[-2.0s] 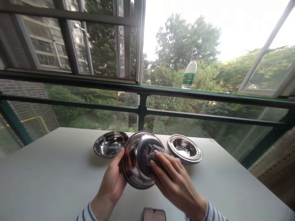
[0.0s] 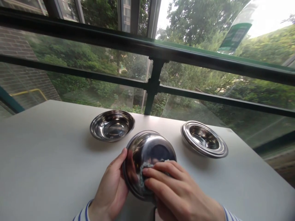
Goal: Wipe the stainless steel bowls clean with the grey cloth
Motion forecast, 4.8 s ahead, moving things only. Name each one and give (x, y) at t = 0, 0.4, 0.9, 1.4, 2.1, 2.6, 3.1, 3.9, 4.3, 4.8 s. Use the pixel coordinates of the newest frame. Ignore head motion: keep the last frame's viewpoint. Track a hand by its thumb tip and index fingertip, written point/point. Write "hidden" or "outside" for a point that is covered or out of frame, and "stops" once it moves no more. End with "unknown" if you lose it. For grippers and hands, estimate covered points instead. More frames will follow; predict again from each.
grey cloth: (147, 173) (149, 165) (145, 174) (150, 163) (161, 177) (144, 165) (161, 174) (152, 160) (147, 162) (164, 180)
right hand: (158, 185)/(146, 175) (159, 182)/(147, 171) (156, 187)/(144, 176) (155, 182)/(145, 168) (157, 168)/(149, 152) (157, 177)/(147, 162) (156, 169)/(150, 153) (156, 173)/(148, 156) (155, 174)/(146, 158) (158, 166)/(149, 150)

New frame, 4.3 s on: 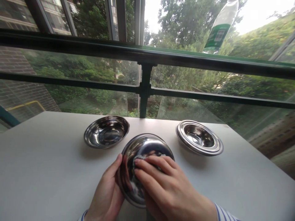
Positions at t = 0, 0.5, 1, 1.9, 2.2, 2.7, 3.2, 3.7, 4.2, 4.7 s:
stainless steel bowl: (147, 169) (147, 172) (147, 173) (141, 168) (142, 168) (142, 169) (143, 170) (134, 162) (134, 162) (133, 159)
grey cloth: (142, 167) (158, 184) (161, 184) (155, 188) (156, 188) (165, 175) (166, 177) (167, 177) (166, 180) (149, 161)
left hand: (126, 157)/(133, 150) (128, 157)/(133, 151) (129, 157)/(134, 151) (123, 155)/(129, 150) (123, 155)/(129, 150) (125, 156)/(131, 150) (122, 155)/(128, 148) (114, 154)/(121, 144) (113, 152)/(119, 144) (110, 152)/(117, 144)
right hand: (150, 179)/(140, 163) (152, 171)/(143, 155) (154, 168)/(145, 151) (153, 173)/(143, 157) (155, 173)/(144, 157) (158, 163)/(148, 146) (164, 157)/(152, 143) (165, 156)/(154, 142) (163, 163)/(151, 150) (155, 182)/(144, 171)

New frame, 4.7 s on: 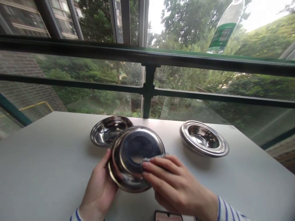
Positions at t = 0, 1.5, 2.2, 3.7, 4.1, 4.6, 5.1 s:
stainless steel bowl: (137, 159) (137, 163) (135, 163) (138, 164) (135, 162) (138, 164) (141, 169)
grey cloth: (153, 161) (161, 169) (154, 168) (168, 177) (165, 178) (158, 157) (164, 174)
left hand: (114, 151)/(121, 143) (114, 154)/(121, 147) (113, 154)/(120, 146) (116, 154)/(122, 146) (114, 153)/(120, 146) (116, 153)/(124, 147) (122, 155)/(128, 148)
right hand: (159, 182)/(147, 170) (163, 178)/(153, 166) (163, 185)/(151, 173) (164, 165)/(155, 153) (160, 176)/(155, 151) (162, 176)/(150, 164) (159, 174)/(149, 160)

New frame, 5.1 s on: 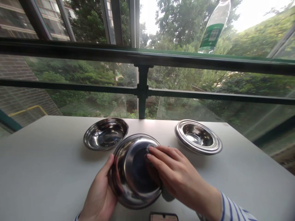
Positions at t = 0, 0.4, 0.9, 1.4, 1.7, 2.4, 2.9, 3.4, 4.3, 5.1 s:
stainless steel bowl: (137, 171) (139, 173) (142, 172) (138, 170) (141, 174) (141, 176) (140, 175) (135, 168) (140, 171) (148, 177)
grey cloth: (159, 175) (148, 160) (147, 165) (145, 166) (146, 160) (143, 165) (145, 158) (150, 164) (150, 164) (162, 161)
left hand: (117, 158)/(124, 150) (121, 158)/(127, 153) (121, 159)/(127, 154) (119, 158)/(124, 152) (121, 160)/(128, 154) (123, 160)/(128, 155) (122, 160)/(126, 156) (114, 158)/(120, 153) (120, 158)/(126, 152) (128, 159)/(134, 153)
right hand: (155, 175)/(145, 161) (147, 188)/(137, 171) (146, 193)/(136, 176) (144, 196)/(133, 183) (148, 181)/(137, 167) (145, 192)/(135, 180) (147, 181)/(137, 169) (153, 190)/(142, 183) (144, 199)/(133, 183) (139, 197)/(126, 176)

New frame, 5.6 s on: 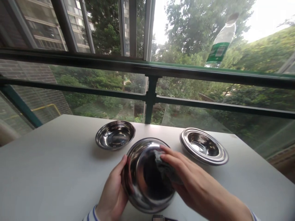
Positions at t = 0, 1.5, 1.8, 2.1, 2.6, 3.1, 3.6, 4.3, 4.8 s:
stainless steel bowl: (149, 176) (157, 183) (155, 176) (155, 179) (155, 178) (147, 170) (149, 172) (147, 166) (143, 158)
grey cloth: (165, 167) (150, 181) (149, 172) (153, 183) (144, 175) (159, 143) (159, 146) (142, 163) (159, 163)
left hand: (132, 157)/(139, 153) (138, 161)/(141, 158) (137, 161)/(141, 163) (137, 160)/(142, 156) (136, 159)/(142, 156) (128, 154)/(134, 151) (131, 154)/(136, 151) (128, 154)/(135, 155) (121, 153)/(128, 145)
right hand: (172, 176)/(159, 158) (147, 187)/(139, 174) (135, 208)/(129, 205) (153, 171)/(146, 158) (138, 187)/(131, 177) (159, 143)/(153, 139) (157, 145)/(151, 140) (126, 196)/(125, 194) (153, 190)/(146, 186)

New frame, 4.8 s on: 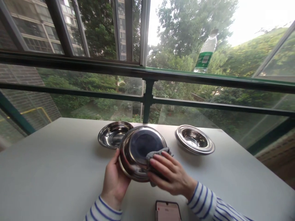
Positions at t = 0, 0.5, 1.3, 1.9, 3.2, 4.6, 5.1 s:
stainless steel bowl: (143, 153) (150, 165) (145, 161) (144, 162) (147, 160) (144, 161) (154, 149)
grey cloth: (158, 156) (162, 152) (165, 151) (157, 147) (145, 154) (147, 154) (181, 153)
left hand: (124, 151)/(129, 143) (131, 152)/(137, 146) (125, 151)/(131, 147) (126, 152)/(133, 147) (129, 152)/(135, 152) (127, 149)/(133, 145) (152, 149)/(153, 149)
right hand: (155, 179)/(148, 176) (160, 142)/(154, 136) (164, 142)/(158, 136) (146, 167)/(138, 154) (132, 185)/(124, 177) (140, 144)/(136, 138) (182, 144)/(176, 138)

